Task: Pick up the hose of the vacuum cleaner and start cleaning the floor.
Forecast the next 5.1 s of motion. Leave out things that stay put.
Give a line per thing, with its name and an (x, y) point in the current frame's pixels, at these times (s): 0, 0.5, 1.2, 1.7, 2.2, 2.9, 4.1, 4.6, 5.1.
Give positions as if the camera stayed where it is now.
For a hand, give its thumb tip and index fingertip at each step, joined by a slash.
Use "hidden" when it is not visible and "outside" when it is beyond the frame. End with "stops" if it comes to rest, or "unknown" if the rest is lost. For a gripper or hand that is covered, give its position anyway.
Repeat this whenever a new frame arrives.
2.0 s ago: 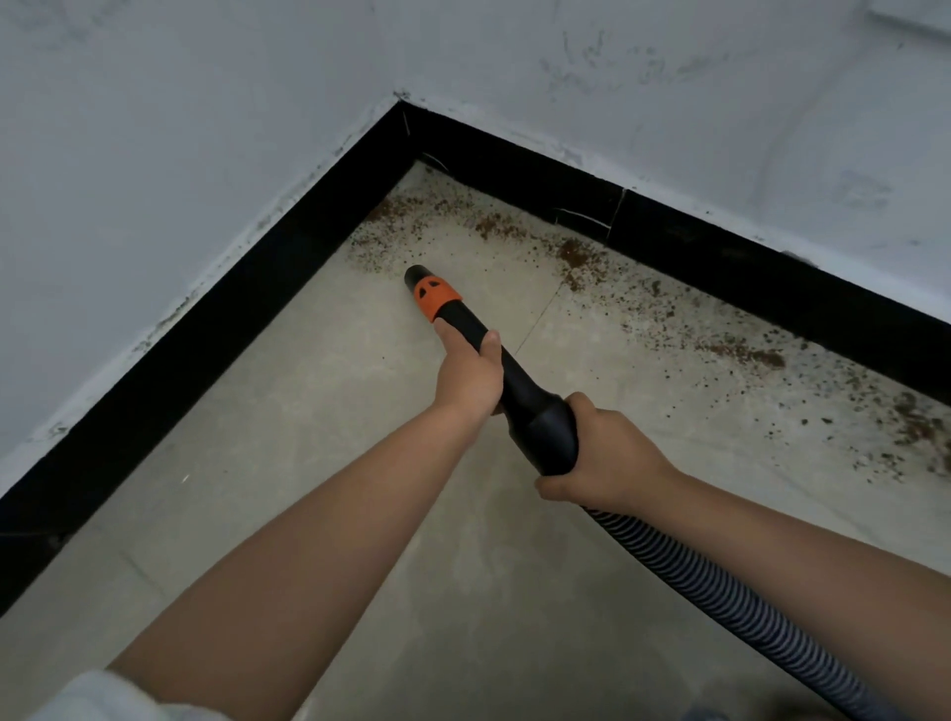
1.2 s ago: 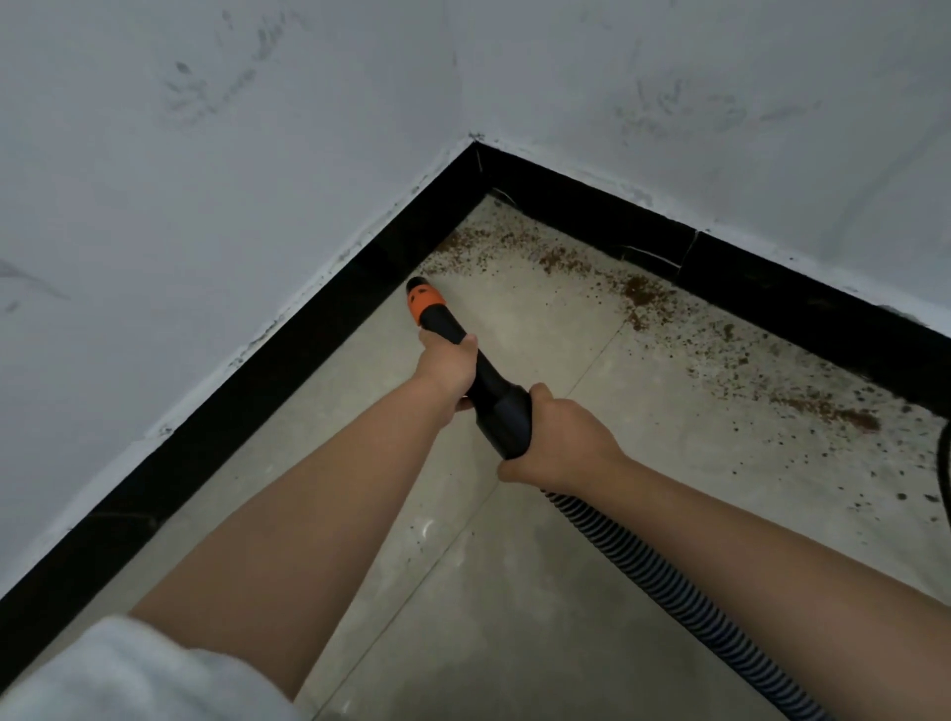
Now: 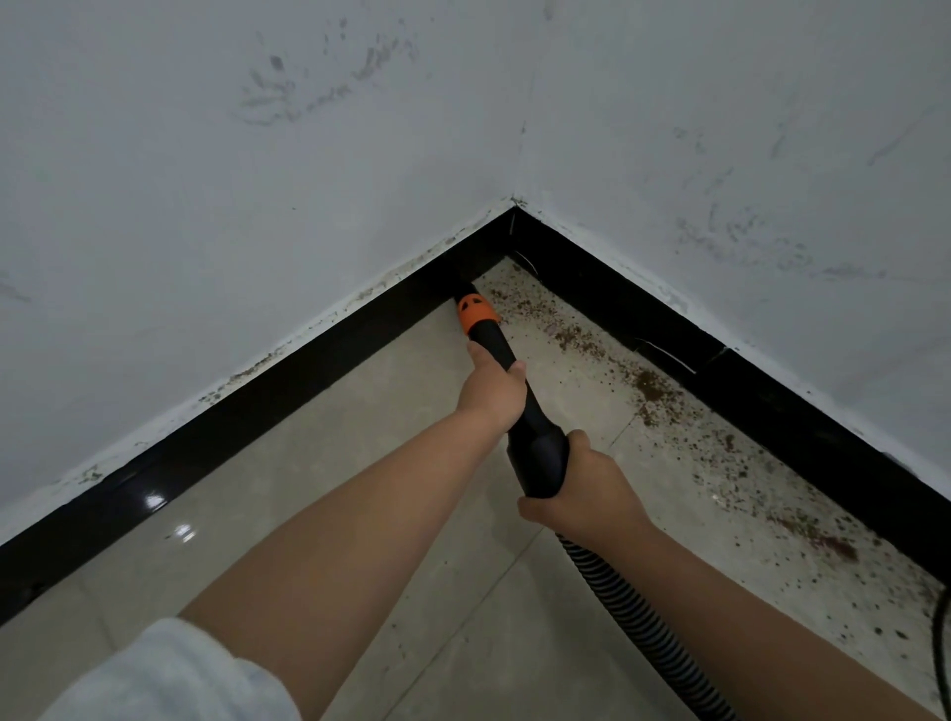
black vacuum hose with orange-banded nozzle: (538, 458) (538, 442) (554, 400) (583, 421) (632, 452) (503, 498) (418, 587) (543, 568) (647, 589)
left hand: (514, 357)/(465, 334) (523, 343)/(474, 317) (541, 308)/(503, 287) (569, 325)/(529, 302) (612, 353)/(564, 329) (462, 392)/(417, 372) (305, 532)/(222, 555) (430, 506)/(339, 539) (544, 483)/(462, 479)
right hand: (515, 499)/(551, 455) (514, 479)/(551, 441) (528, 431)/(568, 399) (556, 453)/(600, 421) (603, 493)/(648, 458) (484, 558)/(518, 497) (425, 669)/(412, 593) (555, 662)/(520, 570) (659, 687)/(648, 600)

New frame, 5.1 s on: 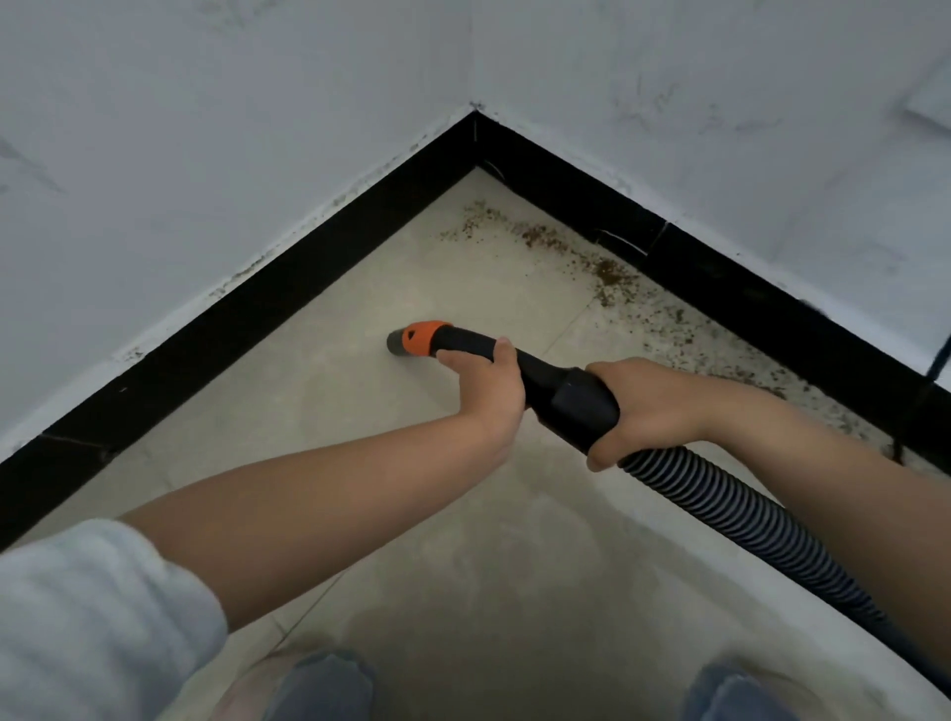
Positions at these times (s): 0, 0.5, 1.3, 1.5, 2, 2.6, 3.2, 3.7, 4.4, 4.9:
black vacuum hose with orange-banded nozzle: (578, 407) (547, 395) (495, 368) (516, 347) (547, 327) (559, 279) (554, 326) (563, 312) (557, 294) (519, 333)
left hand: (497, 338)/(435, 347) (492, 314)/(440, 306) (459, 292)/(430, 273) (492, 270)/(463, 253) (521, 250)/(490, 236) (539, 204)/(514, 200) (515, 242)/(475, 232) (536, 230)/(492, 220) (512, 225)/(455, 220) (447, 278)/(388, 293)
right hand: (575, 462)/(574, 410) (533, 441)/(552, 390) (479, 405)/(506, 359) (496, 383)/(529, 343) (525, 361)/(558, 327) (533, 309)/(566, 284) (531, 364)/(563, 329) (537, 349)/(566, 317) (538, 343)/(551, 309) (518, 378)/(507, 343)

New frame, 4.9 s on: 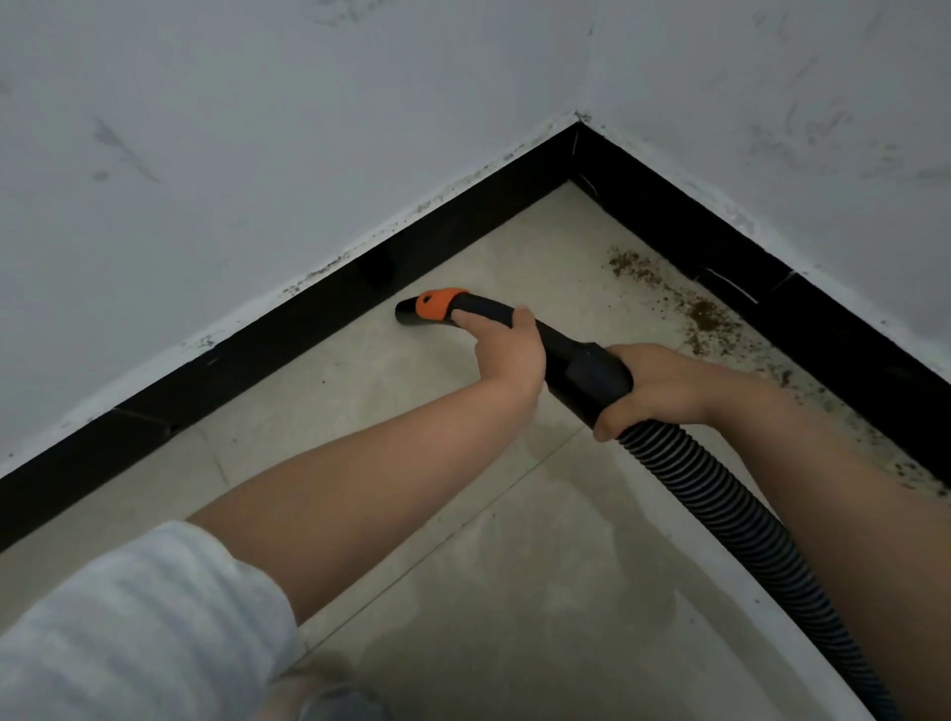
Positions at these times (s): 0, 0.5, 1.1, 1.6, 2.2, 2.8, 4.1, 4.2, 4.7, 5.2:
black vacuum hose with orange-banded nozzle: (593, 384) (469, 444) (469, 447) (508, 475) (543, 445) (618, 435) (597, 511) (598, 507) (656, 466) (645, 449)
left hand: (519, 309)/(452, 314) (382, 389)/(318, 401) (374, 399)/(313, 423) (416, 425)/(347, 455) (473, 365)/(419, 360) (617, 327)/(560, 287) (641, 431)/(606, 343) (637, 423)/(600, 342) (703, 377)/(665, 313) (694, 358)/(652, 298)
right hand: (588, 442)/(577, 392) (475, 504)/(463, 451) (480, 521)/(466, 462) (530, 561)/(502, 494) (536, 508)/(545, 447) (587, 467)/(633, 437) (568, 537)/(616, 525) (566, 534)/(617, 521) (613, 492)/(676, 486) (599, 469)/(660, 461)

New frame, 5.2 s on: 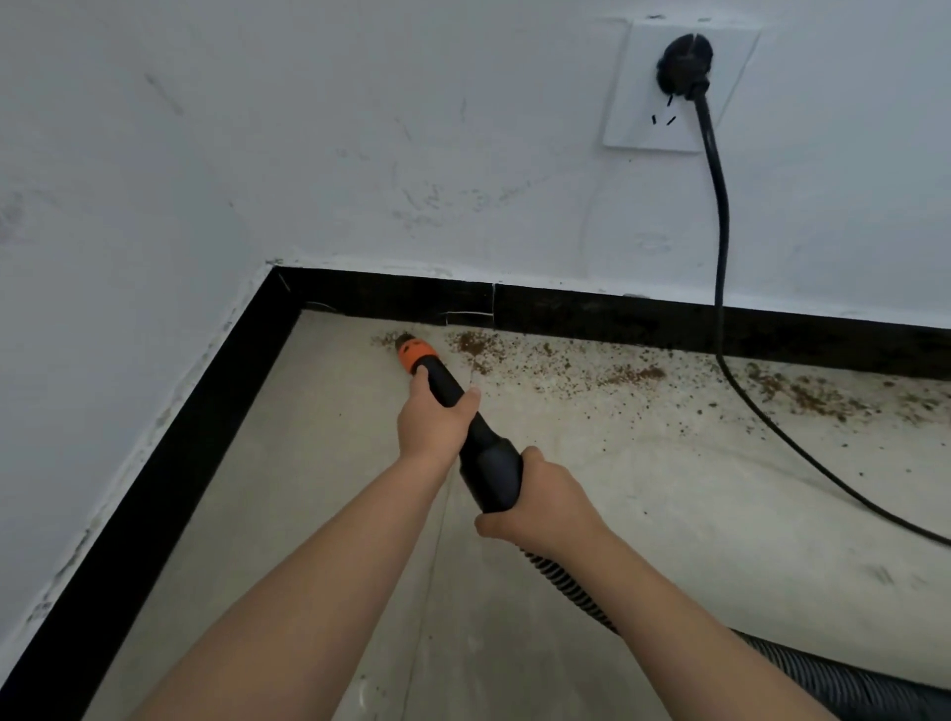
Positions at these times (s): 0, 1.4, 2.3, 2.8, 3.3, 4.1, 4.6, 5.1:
black vacuum hose with orange-banded nozzle: (492, 473) (558, 481) (477, 555) (379, 539) (450, 538) (601, 533) (519, 499) (453, 462)
left hand: (474, 383)/(419, 359) (523, 398)/(462, 381) (396, 486)/(324, 499) (311, 477)/(242, 487) (383, 460)/(325, 454) (552, 432)/(483, 413) (480, 409)/(418, 393) (427, 374)/(376, 360)
right hand: (471, 518)/(506, 473) (538, 542)/(570, 493) (480, 628)/(482, 558) (374, 609)/(387, 542) (438, 615)/(460, 545) (593, 596)/(623, 537) (509, 554)/(538, 500) (433, 502)/(470, 463)

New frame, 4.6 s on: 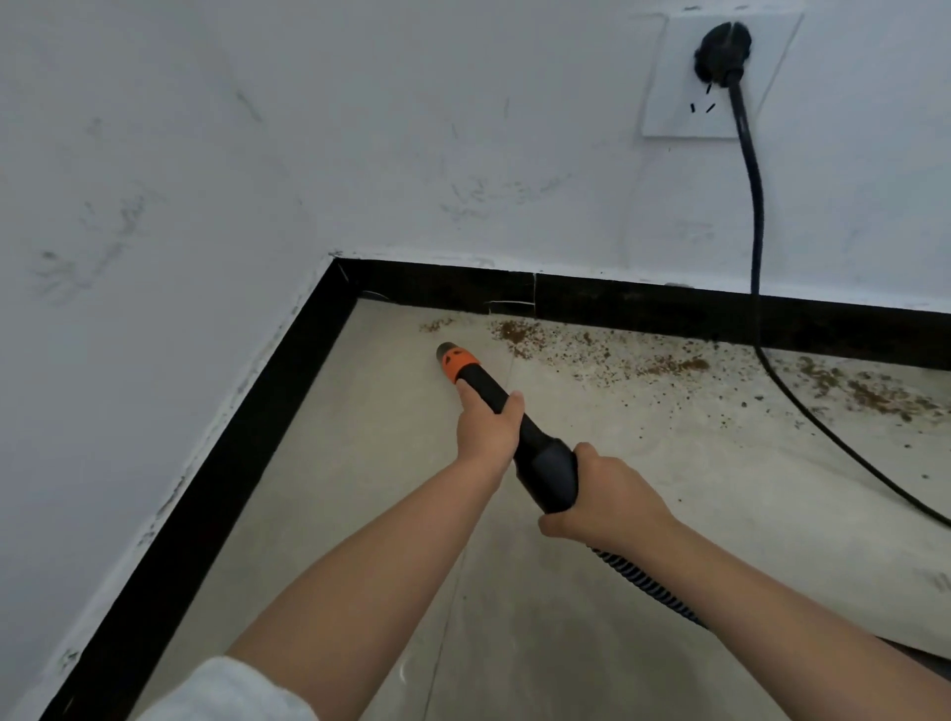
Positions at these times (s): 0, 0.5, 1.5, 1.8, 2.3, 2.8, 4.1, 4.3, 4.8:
black vacuum hose with orange-banded nozzle: (547, 473) (487, 437) (485, 401) (444, 392) (497, 425) (572, 438) (559, 419) (520, 405) (446, 407)
left hand: (512, 388)/(456, 373) (465, 356)/(419, 343) (458, 330)/(418, 321) (418, 325)/(387, 321) (476, 344)/(435, 329) (555, 351)/(512, 335) (532, 343)/(487, 335) (496, 333)/(454, 324) (417, 340)/(376, 334)
right hand: (535, 520)/(565, 473) (467, 471)/(502, 438) (465, 438)/(495, 402) (424, 427)/(455, 392) (476, 461)/(508, 425) (551, 475)/(589, 442) (543, 459)/(572, 422) (500, 444)/(532, 409) (429, 446)/(455, 409)

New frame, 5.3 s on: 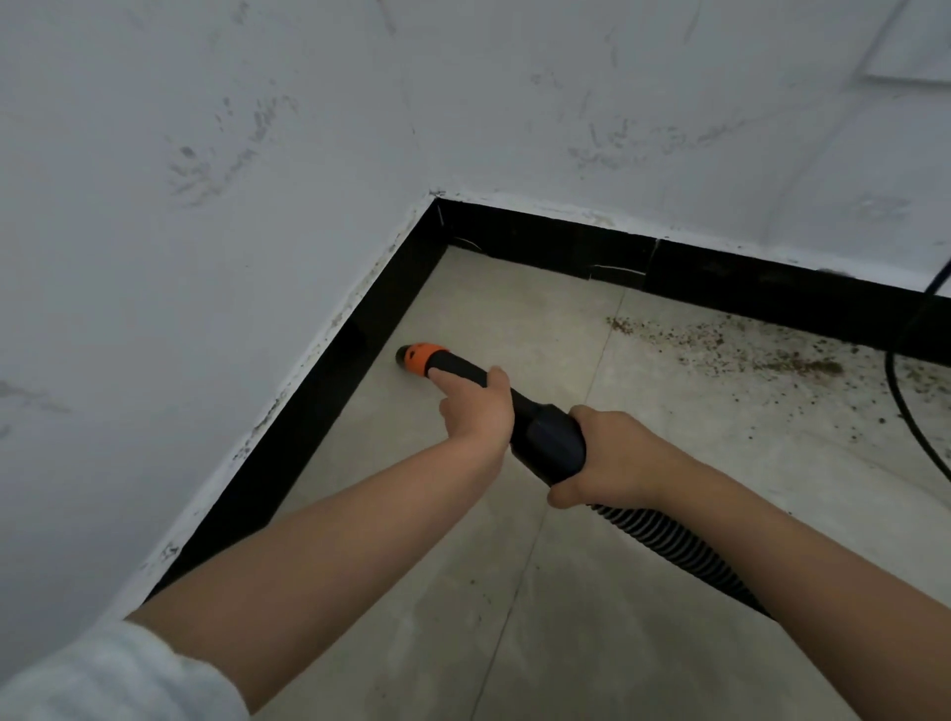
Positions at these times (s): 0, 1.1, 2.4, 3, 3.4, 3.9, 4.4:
black vacuum hose with orange-banded nozzle: (548, 443) (718, 460) (696, 502) (839, 496) (720, 544) (842, 532) (770, 564)
left hand: (490, 366)/(432, 363) (697, 357)/(629, 331) (616, 411)/(528, 410) (686, 418)/(609, 453) (608, 469)/(509, 488) (697, 471)/(624, 512) (652, 524)/(576, 551)
right hand: (540, 496)/(557, 445) (697, 508)/(743, 470) (702, 567)/(703, 504) (898, 592)/(830, 511) (755, 617)/(698, 537) (924, 611)/(840, 545) (865, 637)/(768, 574)

